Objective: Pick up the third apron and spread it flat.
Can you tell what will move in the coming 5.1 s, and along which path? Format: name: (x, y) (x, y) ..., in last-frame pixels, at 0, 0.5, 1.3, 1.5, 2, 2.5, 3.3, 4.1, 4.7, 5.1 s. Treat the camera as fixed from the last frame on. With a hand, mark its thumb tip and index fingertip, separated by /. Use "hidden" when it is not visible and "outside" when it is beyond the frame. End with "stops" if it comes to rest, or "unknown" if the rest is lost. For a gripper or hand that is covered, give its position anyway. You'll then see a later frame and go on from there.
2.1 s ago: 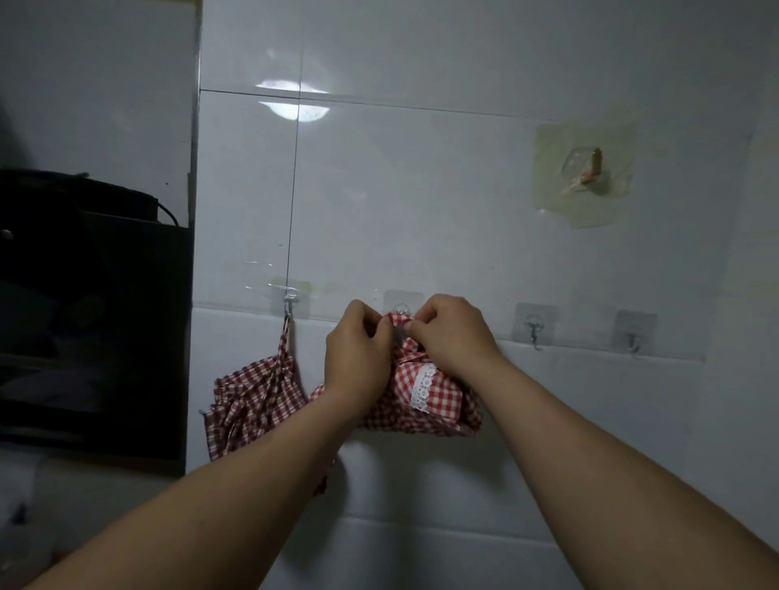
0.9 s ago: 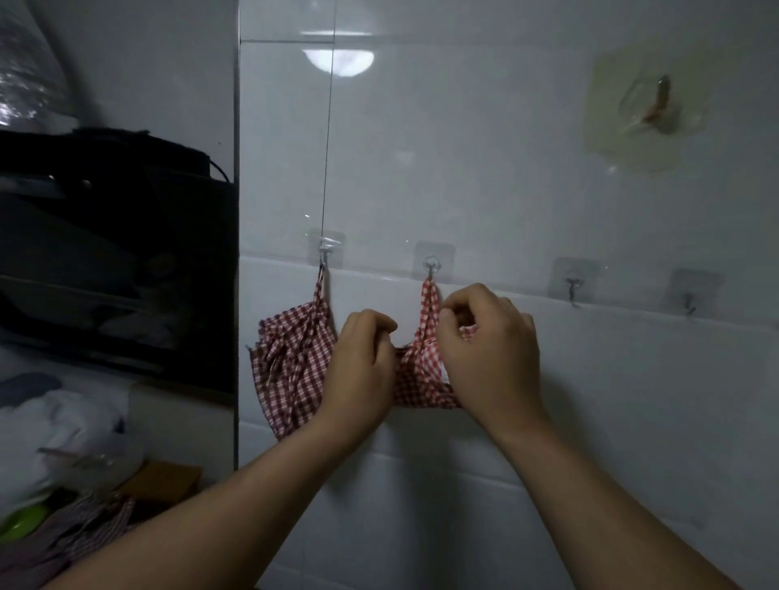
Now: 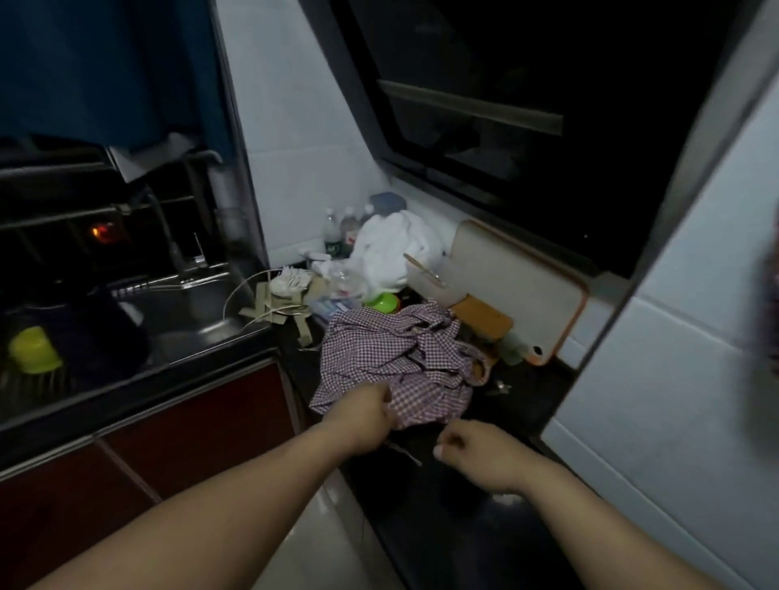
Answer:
purple gingham apron with daisy patch: (389, 359) (398, 341) (417, 336) (453, 342) outside outside outside outside outside outside
left hand: (397, 410)/(390, 403) (379, 344)/(387, 332) (440, 278)/(438, 269) (528, 266)/(535, 214) (621, 437)/(606, 412) (663, 534)/(672, 525) outside/(551, 589) outside outside outside
right hand: (433, 450)/(441, 456) (422, 314)/(452, 322) (499, 276)/(515, 296) (609, 265)/(642, 288) unknown

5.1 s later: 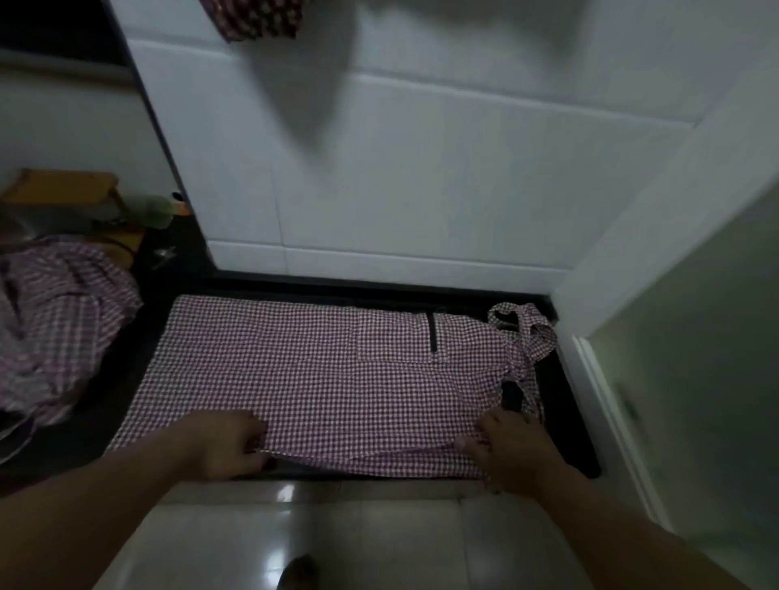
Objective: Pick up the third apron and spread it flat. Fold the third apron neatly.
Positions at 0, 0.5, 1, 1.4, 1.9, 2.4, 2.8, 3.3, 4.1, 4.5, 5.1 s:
purple gingham apron with daisy patch: (341, 383) (340, 375) (306, 348) (327, 355) (327, 350) (347, 339) (335, 354) (339, 358) (321, 391) (322, 375) (348, 346)
left hand: (272, 452)/(249, 445) (404, 384)/(410, 349) (377, 343)/(360, 333) (447, 371)/(450, 345) (464, 359)/(458, 313) (468, 341)/(446, 297) (465, 368)/(452, 326) (413, 368)/(415, 341) (249, 484)/(270, 431) (205, 441)/(211, 434) (229, 309)/(232, 310)
right hand: (459, 437)/(484, 438) (519, 329)/(548, 329) (563, 302)/(550, 305) (536, 361)/(535, 373) (498, 334)/(515, 332) (558, 312)/(583, 285) (521, 342)/(526, 330) (441, 356)/(435, 358) (438, 485)/(424, 458) (451, 436)/(452, 433) (439, 320)/(445, 330)

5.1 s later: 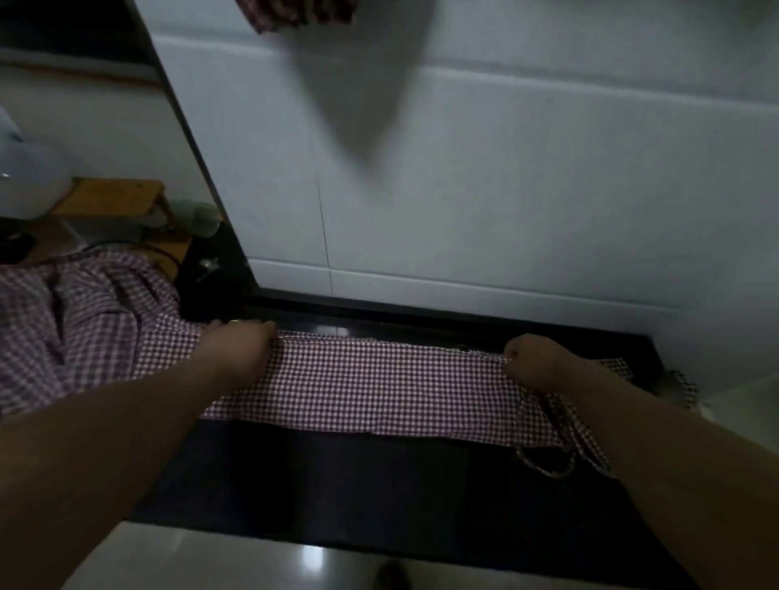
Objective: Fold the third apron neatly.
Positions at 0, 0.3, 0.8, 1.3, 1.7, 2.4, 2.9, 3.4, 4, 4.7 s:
purple gingham apron with daisy patch: (396, 389) (397, 381) (375, 384) (377, 398) (376, 398) (378, 391) (381, 388) (380, 388) (388, 388) (378, 387)
left hand: (267, 339)/(271, 338) (273, 340)/(273, 333) (336, 383)/(331, 345) (301, 392)/(293, 351) (301, 393)/(292, 355) (469, 422)/(468, 383) (484, 402)/(481, 365) (484, 402)/(484, 366) (485, 404)/(485, 369) (490, 398)/(486, 359)
right hand: (506, 365)/(513, 377) (502, 352)/(507, 357) (383, 392)/(394, 357) (472, 417)/(493, 382) (464, 414)/(485, 386) (580, 433)/(583, 414) (562, 389)/(569, 401) (584, 352)/(586, 372) (617, 331)/(612, 338) (552, 362)/(548, 361)

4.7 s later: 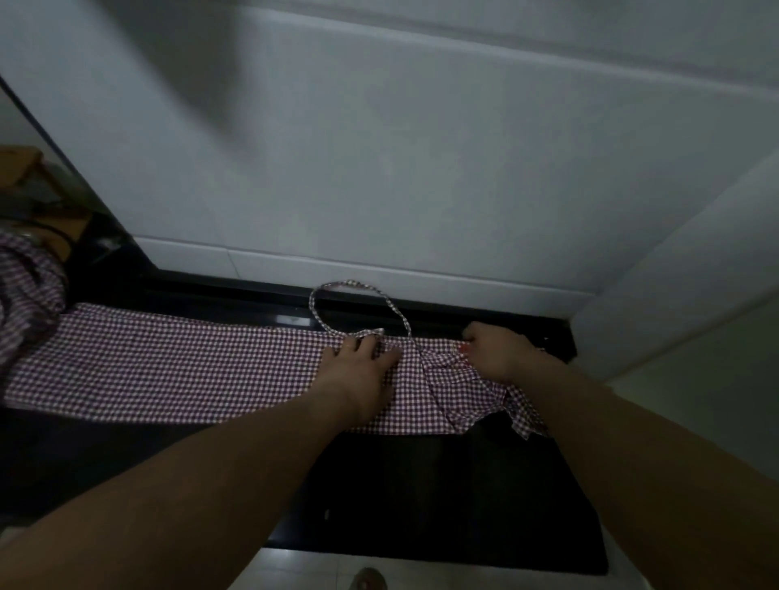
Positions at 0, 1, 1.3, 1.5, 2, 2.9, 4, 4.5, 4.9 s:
purple gingham apron with daisy patch: (280, 375) (289, 378) (286, 381) (288, 381) (290, 377) (301, 389) (304, 384) (229, 377) (220, 378)
left hand: (396, 385)/(398, 344) (395, 388)/(395, 338) (393, 391)/(392, 344) (393, 395)/(393, 348) (401, 380)/(395, 339) (447, 411)/(448, 367) (437, 398)/(441, 377) (309, 311)/(326, 337) (347, 386)/(361, 349)
right hand: (464, 347)/(465, 346) (448, 316)/(455, 320) (392, 300)/(374, 249) (409, 267)/(398, 242) (416, 382)/(402, 387) (550, 358)/(566, 366) (512, 344)/(531, 338) (319, 431)/(342, 380) (327, 431)/(340, 387)

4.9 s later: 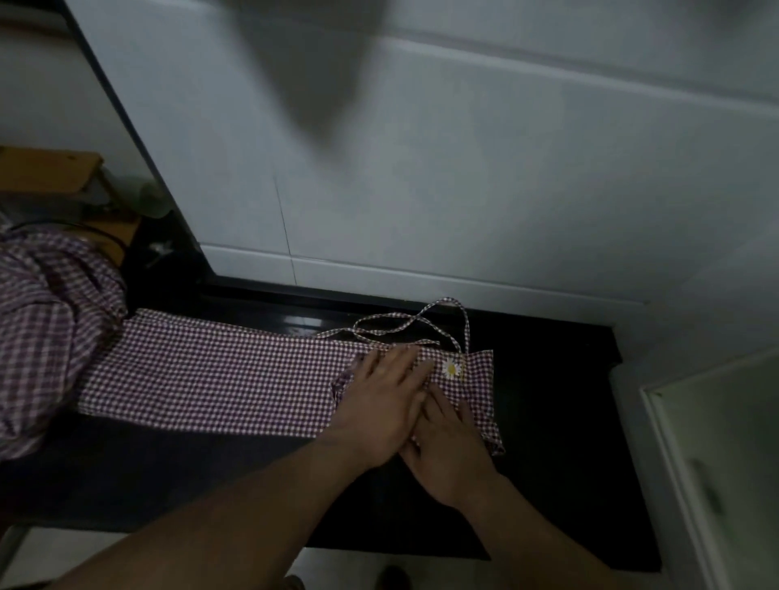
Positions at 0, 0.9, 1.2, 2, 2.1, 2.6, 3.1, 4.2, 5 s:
purple gingham apron with daisy patch: (292, 384) (240, 384) (251, 371) (275, 395) (284, 398) (319, 401) (251, 379) (290, 374) (259, 418)
left hand: (417, 392)/(426, 357) (324, 326)/(358, 366) (295, 382)/(290, 395) (378, 425)/(370, 374) (390, 428)/(382, 377) (396, 437)/(392, 387) (313, 359)/(331, 376) (323, 389)/(327, 389) (240, 400)/(218, 395)
right hand: (399, 436)/(402, 393) (362, 334)/(374, 339) (358, 378)/(363, 395) (399, 415)/(404, 420) (408, 411)/(415, 416) (433, 415)/(447, 407) (305, 384)/(304, 399) (330, 384)/(342, 384) (264, 423)/(284, 402)

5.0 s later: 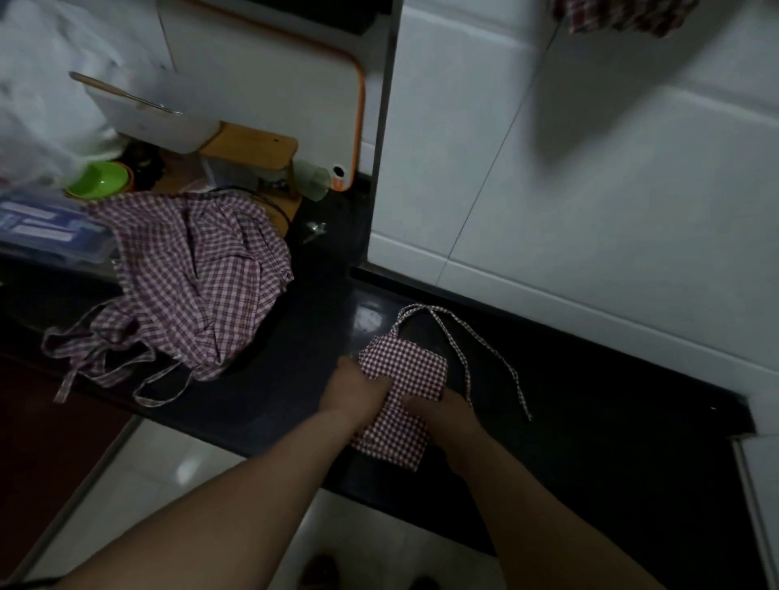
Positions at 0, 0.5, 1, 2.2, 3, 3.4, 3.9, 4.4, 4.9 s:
purple gingham apron with daisy patch: (398, 399) (430, 417) (430, 430) (444, 412) (453, 426) (481, 420) (450, 427) (444, 441) (435, 446)
left hand: (386, 378)/(359, 369) (437, 384)/(429, 373) (431, 398)/(429, 390) (431, 385)/(429, 396) (420, 419)/(433, 408) (436, 401)/(453, 397) (430, 425)/(436, 423) (487, 395)/(491, 393) (452, 400)/(444, 399)
right hand: (408, 404)/(419, 391) (455, 432)/(451, 398) (451, 430)/(445, 409) (470, 392)/(457, 396) (535, 412)/(516, 425) (528, 400)/(502, 420) (465, 419)/(468, 425) (452, 409)/(450, 404) (459, 403)/(441, 421)

